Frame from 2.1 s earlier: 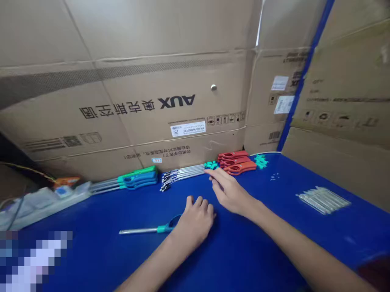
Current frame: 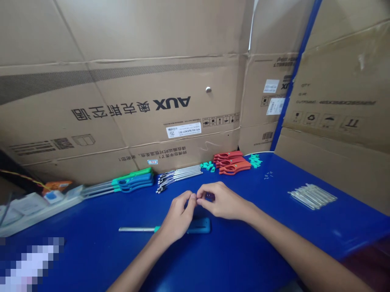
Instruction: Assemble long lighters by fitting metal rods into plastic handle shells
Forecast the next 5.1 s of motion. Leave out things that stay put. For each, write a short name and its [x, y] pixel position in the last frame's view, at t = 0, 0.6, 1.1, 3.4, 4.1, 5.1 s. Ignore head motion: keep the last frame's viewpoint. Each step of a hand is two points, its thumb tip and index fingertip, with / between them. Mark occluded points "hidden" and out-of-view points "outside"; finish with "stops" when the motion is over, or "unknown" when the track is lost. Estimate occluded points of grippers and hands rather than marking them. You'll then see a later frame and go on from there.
blue lighter handle shell (base half): [195, 226] [195, 226] [187, 225] [266, 222] [179, 221] [187, 224]
blue lighter handle shell (cover half): hidden hidden hidden hidden [185, 219] [201, 199]
metal lighter rod with wires: [137, 230] [137, 230] hidden [225, 201] [132, 225] [126, 234]
red-handled screwdriver: [208, 195] [234, 174] hidden hidden [207, 201] [211, 210]
left hand: [197, 194]/[196, 208] [191, 205]/[191, 205] [167, 235]/[172, 223] [218, 200]/[218, 190] [174, 222]/[175, 222] [180, 227]/[182, 219]
right hand: [199, 202]/[197, 202] [229, 180]/[228, 183] [269, 173]/[267, 173] [263, 228]/[257, 224] [188, 231]/[190, 231] [202, 222]/[198, 215]

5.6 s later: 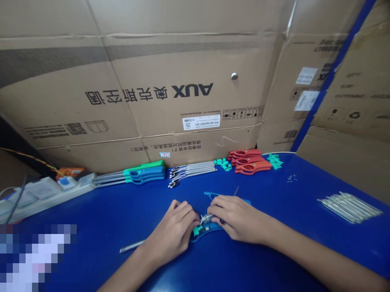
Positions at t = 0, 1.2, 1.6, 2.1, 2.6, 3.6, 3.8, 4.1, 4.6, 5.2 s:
blue lighter handle shell (base half): [208, 229] [218, 226] [219, 227] [198, 230] [195, 231] [203, 229] [200, 228] [197, 226] [209, 223] [209, 223]
metal lighter rod with wires: [133, 246] [142, 242] [158, 232] [174, 223] [182, 221] [196, 217] [194, 216] [194, 211] [171, 185] [163, 186]
green plastic trigger: [197, 230] [207, 228] [206, 228] [198, 228] [196, 224] [194, 234] [194, 235] [210, 225] [258, 199] [309, 173]
small silvery fuel tube: [207, 218] [353, 198] [341, 201] hidden hidden hidden hidden hidden hidden hidden
red-handled screwdriver: [235, 193] hidden hidden [243, 202] [229, 208] hidden hidden hidden hidden hidden
left hand: [198, 219]/[198, 227] [204, 235]/[208, 228] [199, 232]/[206, 226] [172, 226]/[174, 228] [190, 222]/[189, 226] [191, 217]/[190, 223] [190, 216]/[190, 223] [189, 211]/[191, 216] [168, 188]/[170, 188] [149, 174]/[143, 176]
right hand: [216, 218]/[211, 219] [351, 196]/[352, 199] [338, 197]/[343, 199] [205, 236]/[204, 223] [197, 230]/[198, 227] [201, 225]/[203, 217] [192, 251]/[195, 233] [206, 221]/[200, 220] [279, 157]/[284, 156] [230, 180]/[227, 175]

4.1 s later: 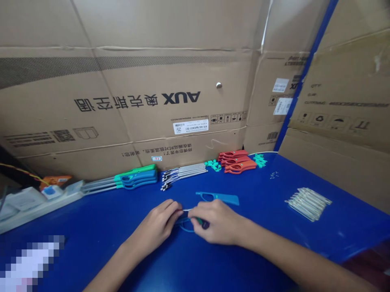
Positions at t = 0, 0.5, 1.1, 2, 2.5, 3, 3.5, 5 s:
blue lighter handle shell (base half): [189, 225] [200, 221] stops
metal lighter rod with wires: [185, 211] [163, 187] [155, 189] [167, 187] [171, 190] [173, 192] [173, 193] [180, 181]
green plastic trigger: [200, 221] [246, 192] [282, 169] stops
red-handled screwdriver: hidden hidden hidden [192, 191] [195, 193] [198, 195] [198, 197] hidden
left hand: [181, 211]/[183, 216] [160, 190]/[162, 190] [142, 178]/[136, 181] [156, 186]/[154, 184] [163, 191]/[162, 189] [166, 195]/[164, 192] [167, 194]/[166, 191] [161, 200]/[165, 192]
right hand: [197, 219]/[191, 219] [262, 157]/[266, 156] [218, 179]/[216, 175] [183, 191]/[181, 190] [189, 190]/[185, 191] [191, 192]/[188, 192] [189, 197]/[184, 195] [196, 179]/[194, 180]

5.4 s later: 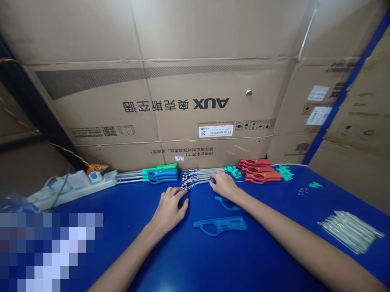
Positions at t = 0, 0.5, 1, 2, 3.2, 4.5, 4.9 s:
blue lighter handle shell (base half): [221, 225] [222, 224] [215, 225] [214, 225] [269, 194] [275, 185] [275, 185]
blue lighter handle shell (cover half): [228, 204] [237, 206] [215, 221] [214, 222] [268, 192] [275, 184] [275, 184]
metal lighter rod with wires: [200, 182] [208, 182] stops
left hand: [187, 199]/[189, 194] [197, 227]/[197, 224] [195, 227]/[197, 218] [194, 225]/[194, 223] [198, 213]/[200, 208] [185, 185]/[181, 184] [187, 185]/[183, 182]
right hand: [212, 181]/[211, 181] [246, 214]/[241, 202] [230, 231]/[226, 219] [227, 231]/[222, 220] [274, 198]/[266, 194] [260, 200]/[253, 196] [229, 192]/[224, 184]

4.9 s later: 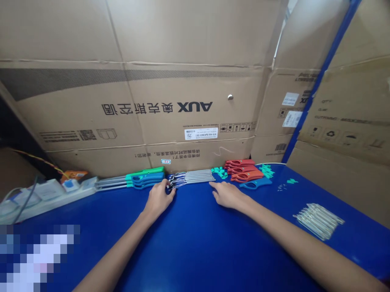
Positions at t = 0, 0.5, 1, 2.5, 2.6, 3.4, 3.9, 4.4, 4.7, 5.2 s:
red-handled screwdriver: hidden hidden hidden [220, 184] [219, 185] [219, 187] [218, 186] [215, 194] stops
long blue lighter: [140, 184] [140, 184] [139, 183] [192, 215] [192, 216] stops
left hand: [173, 189]/[170, 186] [172, 189]/[170, 187] [157, 185]/[159, 181] [197, 215]/[196, 205] [201, 218]/[198, 207] [199, 222]/[197, 213] stops
right hand: [215, 193]/[211, 185] [205, 190]/[202, 183] [209, 200]/[205, 195] [213, 182]/[215, 187] [213, 182]/[216, 188] [212, 184]/[216, 189] [211, 186]/[213, 180] [210, 196]/[208, 189] [214, 194]/[208, 180] [215, 194]/[207, 185]

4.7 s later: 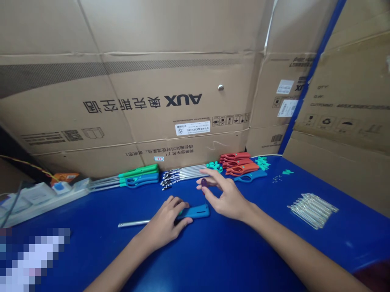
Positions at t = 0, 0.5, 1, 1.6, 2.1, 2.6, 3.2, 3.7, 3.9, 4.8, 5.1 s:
red-handled screwdriver: [205, 188] [206, 189] [205, 190] [205, 188] [211, 192] [199, 208] [191, 219] [183, 217] [181, 218] [185, 216] [184, 215]
long blue lighter: [183, 214] [183, 215] [183, 215] [184, 215] [183, 212] [164, 228] [153, 222] [145, 219] stops
left hand: [190, 219]/[190, 210] [190, 218]/[190, 210] [191, 219]/[191, 210] [191, 221]/[191, 211] [185, 211]/[189, 213] [157, 208]/[165, 220] [148, 198]/[152, 217] [142, 195]/[145, 215] stops
right hand: [203, 190]/[197, 176] [204, 190]/[196, 181] [201, 194]/[196, 182] [203, 192]/[196, 176] [204, 188]/[209, 179] [202, 201]/[201, 204] [189, 203]/[187, 216] [190, 209]/[188, 208] [192, 213]/[185, 207] [189, 204]/[188, 211] [193, 219]/[193, 212]

